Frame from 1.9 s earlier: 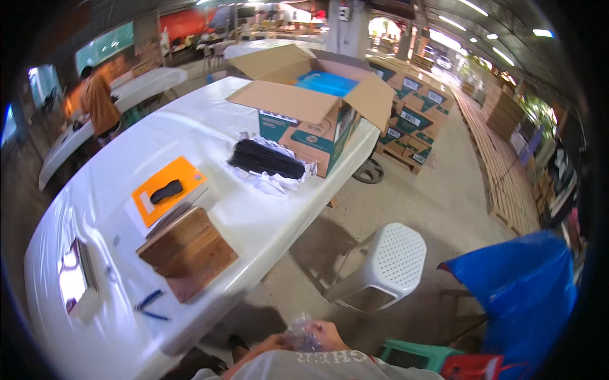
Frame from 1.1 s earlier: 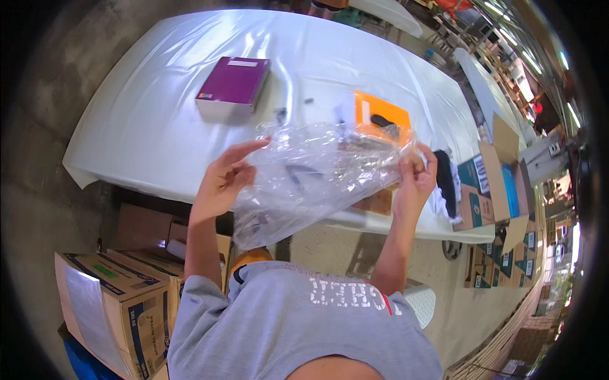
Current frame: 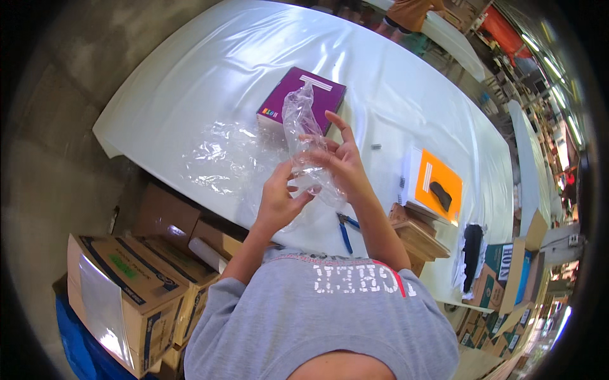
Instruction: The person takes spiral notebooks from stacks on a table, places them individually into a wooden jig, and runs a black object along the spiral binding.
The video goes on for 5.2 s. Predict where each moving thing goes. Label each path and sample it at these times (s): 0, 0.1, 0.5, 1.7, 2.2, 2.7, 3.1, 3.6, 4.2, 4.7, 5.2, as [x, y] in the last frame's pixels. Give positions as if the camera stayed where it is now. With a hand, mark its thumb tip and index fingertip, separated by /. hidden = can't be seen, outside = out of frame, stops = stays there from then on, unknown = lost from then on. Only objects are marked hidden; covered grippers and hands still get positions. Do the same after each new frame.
clear plastic bag: [285, 152] [278, 162] [265, 181] [246, 198] [287, 184] [296, 204] [272, 194] [289, 194] [277, 187] [260, 176] [272, 182]
left hand: [318, 192]/[301, 158] [311, 193]/[304, 171] [210, 182]/[178, 179] [200, 222]/[209, 209] [252, 201]/[240, 179] [269, 205]/[267, 183] [231, 197]/[254, 173] [248, 203]/[240, 178] [280, 204]/[277, 173] [271, 205]/[267, 178] [259, 196]/[262, 170]
right hand: [315, 149]/[329, 115] [315, 165]/[328, 128] [330, 169]/[326, 148] [300, 188]/[298, 173] [318, 195]/[312, 178] [345, 209]/[323, 203] [300, 208]/[295, 199] [344, 165]/[315, 160] [306, 179]/[306, 171] [288, 204]/[270, 174] [310, 177]/[307, 158]

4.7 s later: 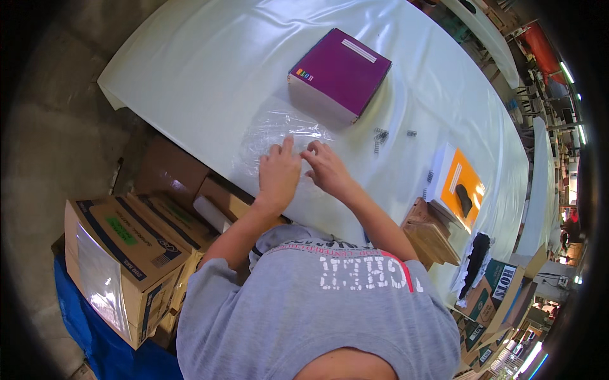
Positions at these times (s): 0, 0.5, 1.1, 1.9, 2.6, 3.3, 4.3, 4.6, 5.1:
clear plastic bag: [284, 144] [296, 152] [298, 152] [291, 148] stops
white plastic stool: hidden hidden hidden hidden [399, 338] [399, 338] [399, 338] [399, 338] [382, 339]
clump of black coil offcuts: [380, 139] [380, 139] [366, 144] [282, 158] stops
small black coil offcut: [429, 177] [429, 177] [429, 177] [429, 177] [429, 170] [395, 143] hidden hidden hidden
left hand: [292, 178]/[291, 147] [278, 165]/[286, 137] [303, 177]/[315, 149] [262, 161]/[263, 137] [271, 153]/[264, 124] [274, 159]/[273, 126] [367, 224]/[395, 196] [379, 292]/[403, 287] [383, 291]/[403, 288]
right hand: [310, 179]/[296, 144] [341, 155]/[340, 133] [360, 147]/[367, 139] [341, 136]/[353, 121] [415, 177]/[418, 164] [397, 142]/[397, 136] [388, 290]/[391, 281] [370, 321]/[368, 319] [364, 331]/[357, 326]

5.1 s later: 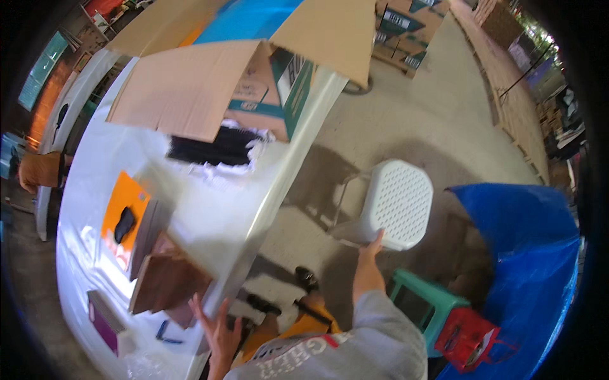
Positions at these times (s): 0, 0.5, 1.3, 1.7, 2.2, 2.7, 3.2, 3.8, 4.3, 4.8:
white plastic stool: [395, 206] [383, 220] [298, 296] [265, 317] hidden hidden hidden hidden hidden hidden
wooden jig: [169, 283] [169, 283] [169, 283] [169, 283] [169, 283] [169, 283] [169, 283] [170, 283] [167, 299] [167, 299]
open HOTS cardboard box: [247, 76] [247, 76] [247, 76] [247, 76] [247, 76] [221, 36] [238, 49] [228, 56] stops
left hand: [235, 322]/[224, 303] [220, 323]/[226, 310] [232, 316]/[234, 311] [237, 311]/[237, 304] [236, 322]/[236, 310] [230, 324]/[230, 318] [231, 318]/[219, 314] [203, 312]/[174, 313] [137, 325]/[115, 326] [135, 253]/[122, 251]
right hand: [381, 231]/[378, 235] [373, 239]/[366, 242] [292, 328]/[298, 326] [255, 275]/[255, 266] [165, 206]/[162, 187] [199, 106]/[178, 92] [236, 65]/[238, 32] [204, 286]/[179, 240] [140, 168]/[142, 167] [139, 180]/[143, 175]

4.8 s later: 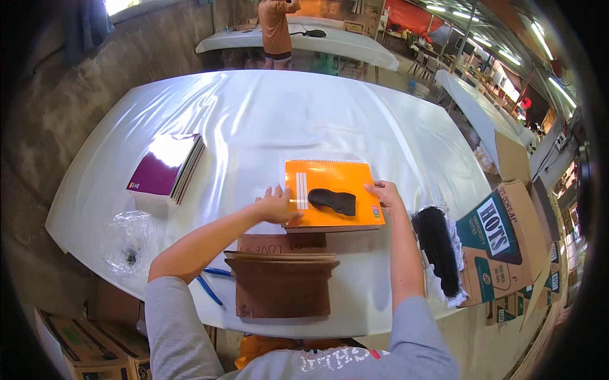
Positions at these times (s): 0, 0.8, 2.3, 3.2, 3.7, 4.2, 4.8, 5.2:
orange notebook: [333, 194] [353, 193] [351, 182] [336, 179] [341, 167] [281, 241] [280, 277] [239, 202]
black oblong weight: [332, 201] [356, 204] [361, 198] [336, 195] [322, 194] stops
purple cover sheet: hidden [286, 198] [305, 157] [318, 157] [324, 157] stops
left hand: [305, 212]/[286, 187] [289, 178]/[287, 155] [301, 160]/[319, 162] [311, 160]/[314, 158] [307, 176]/[307, 158] [226, 260]/[223, 239] [236, 304]/[232, 290] [217, 252]/[203, 237]
right hand: [367, 186]/[369, 185] [384, 187]/[385, 180] [383, 187]/[376, 186] [370, 170]/[382, 157] [364, 173]/[367, 164] [337, 274]/[349, 247] [316, 294]/[321, 283] [288, 230]/[297, 207]

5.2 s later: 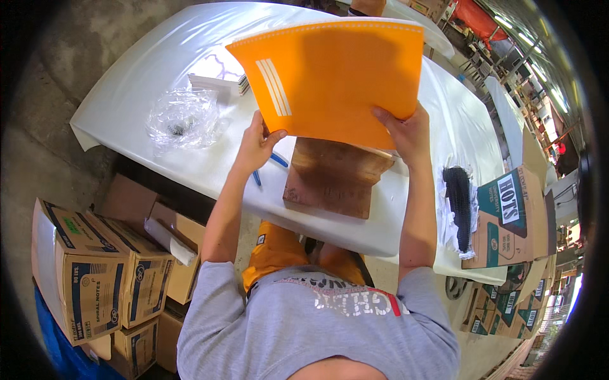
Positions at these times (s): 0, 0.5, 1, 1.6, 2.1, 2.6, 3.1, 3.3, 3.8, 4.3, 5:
orange notebook: [331, 84] [321, 72] [339, 123] [353, 147] [366, 148] [360, 157] [358, 149] [366, 150] [367, 147] [402, 133] [352, 199]
left hand: [284, 130]/[275, 114] [286, 121]/[275, 108] [285, 148]/[279, 135] [316, 153]/[309, 134] [322, 101]/[316, 96] [326, 139]/[318, 136] [306, 156]/[301, 147] [311, 133]/[291, 108] [329, 123]/[331, 108] [334, 73]/[326, 49] [325, 199]/[283, 150]
right hand: [374, 108]/[383, 96] [365, 96]/[373, 81] [378, 144]/[384, 126] [372, 176]/[380, 162] [420, 161]/[420, 149] [401, 167]/[406, 159] [396, 172]/[403, 158] [421, 171]/[433, 152] [412, 165]/[422, 147] [469, 158]/[501, 139] [378, 216]/[399, 197]

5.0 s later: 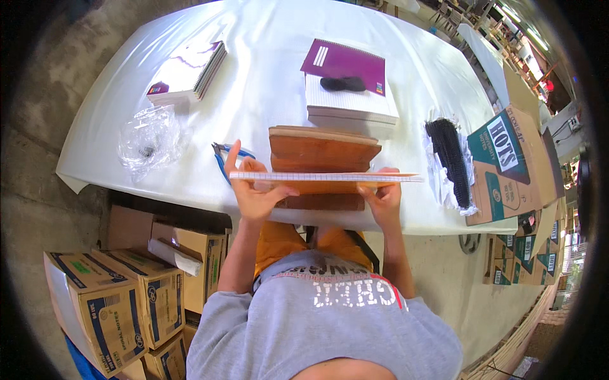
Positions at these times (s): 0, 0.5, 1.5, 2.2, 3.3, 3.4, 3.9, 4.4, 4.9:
orange notebook: [324, 178] [324, 161] [283, 67] [311, 130] [328, 119] [329, 120] [324, 122] stops
black spiral binding coil: hidden hidden hidden hidden hidden hidden [446, 155] [439, 129] [425, 133]
left hand: [292, 185]/[238, 146] [277, 197]/[263, 175] [267, 136]/[245, 115] [260, 159]/[252, 144] [393, 133]/[375, 97] [396, 132]/[377, 100] [398, 133]/[381, 121] [399, 136]/[381, 129] [400, 137]/[385, 127]
right hand: [359, 189]/[377, 164] [350, 192]/[359, 176] [341, 94]/[354, 66] [376, 136]/[382, 119] [434, 143]/[439, 140] [438, 145]/[443, 144] [449, 147]/[447, 141] [441, 129]/[436, 112] [422, 134]/[421, 121]

